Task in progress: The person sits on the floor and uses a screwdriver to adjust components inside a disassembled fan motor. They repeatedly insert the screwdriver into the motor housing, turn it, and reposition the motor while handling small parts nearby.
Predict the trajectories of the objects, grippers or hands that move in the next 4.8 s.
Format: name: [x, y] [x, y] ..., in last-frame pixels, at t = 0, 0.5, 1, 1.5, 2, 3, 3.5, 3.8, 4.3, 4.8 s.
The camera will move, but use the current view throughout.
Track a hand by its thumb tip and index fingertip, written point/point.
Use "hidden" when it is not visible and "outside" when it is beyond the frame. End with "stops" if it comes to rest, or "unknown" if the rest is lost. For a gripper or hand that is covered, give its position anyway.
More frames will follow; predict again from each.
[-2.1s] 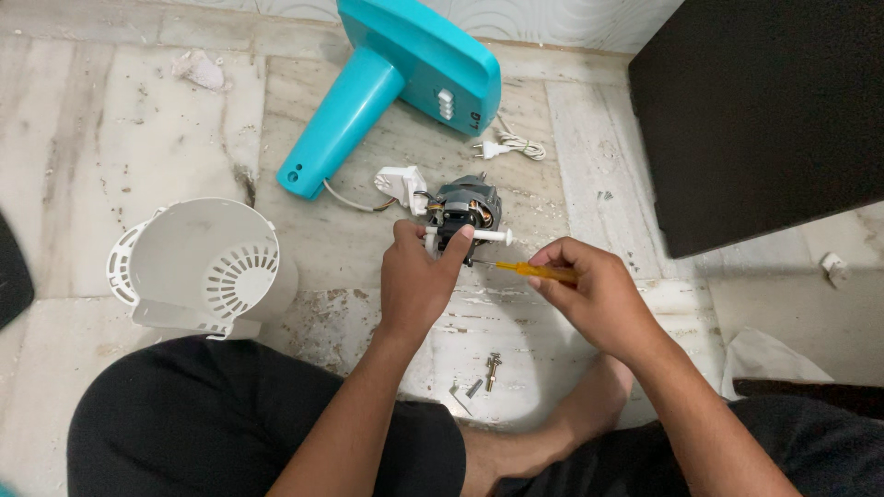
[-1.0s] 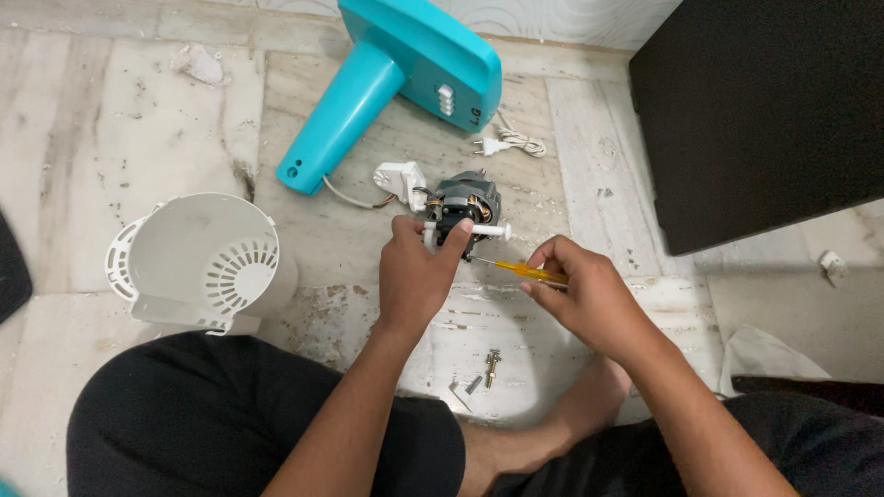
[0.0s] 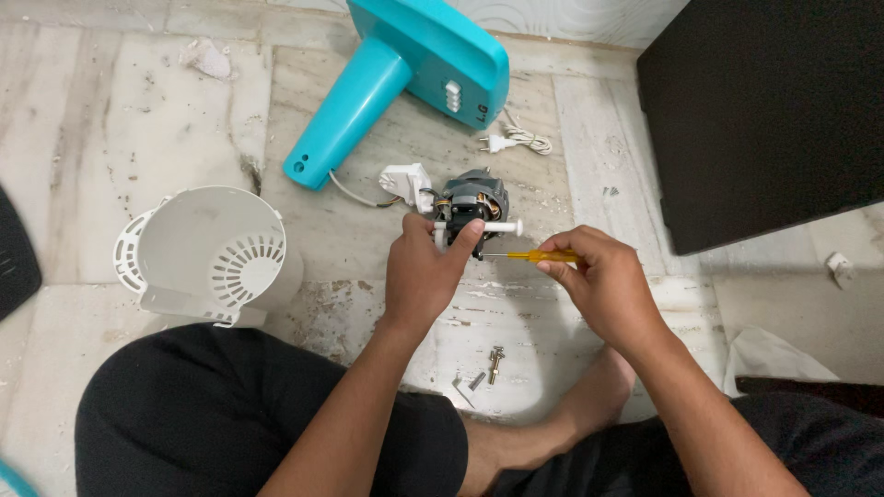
yellow-handled screwdriver: [535, 255] [541, 252] [542, 253] [542, 255] [544, 261] [538, 259] [536, 264] [530, 270] [499, 314] [542, 261]
left hand: [480, 225]/[438, 235] [486, 228]/[434, 235] [480, 219]/[440, 241] [482, 222]/[441, 246] [496, 241]/[447, 238] [483, 231]/[442, 250] [482, 232]/[438, 247] [481, 234]/[433, 235] [472, 233]/[428, 243] [469, 233]/[428, 244]
right hand: [537, 267]/[543, 252] [545, 263]/[550, 246] [548, 259]/[552, 255] [545, 260]/[553, 254] [550, 272]/[553, 255] [545, 270]/[546, 257] [541, 273]/[542, 262] [535, 280]/[540, 275] [505, 318]/[515, 311] [545, 269]/[548, 265]

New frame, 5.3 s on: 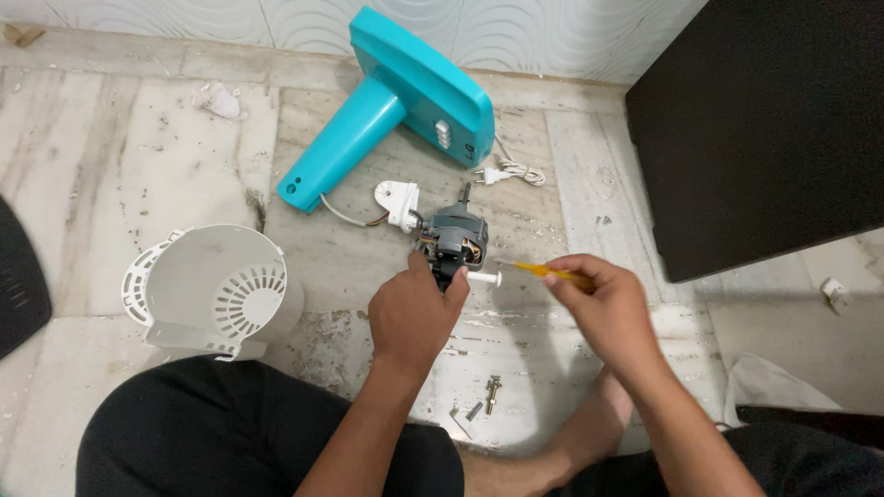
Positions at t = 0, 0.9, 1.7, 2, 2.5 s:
yellow-handled screwdriver: [541, 271] [516, 276] stops
right hand: [548, 282]/[548, 274] [522, 286]/[523, 276] [525, 285]/[525, 278] [522, 280]/[519, 292] [518, 280]/[516, 291]

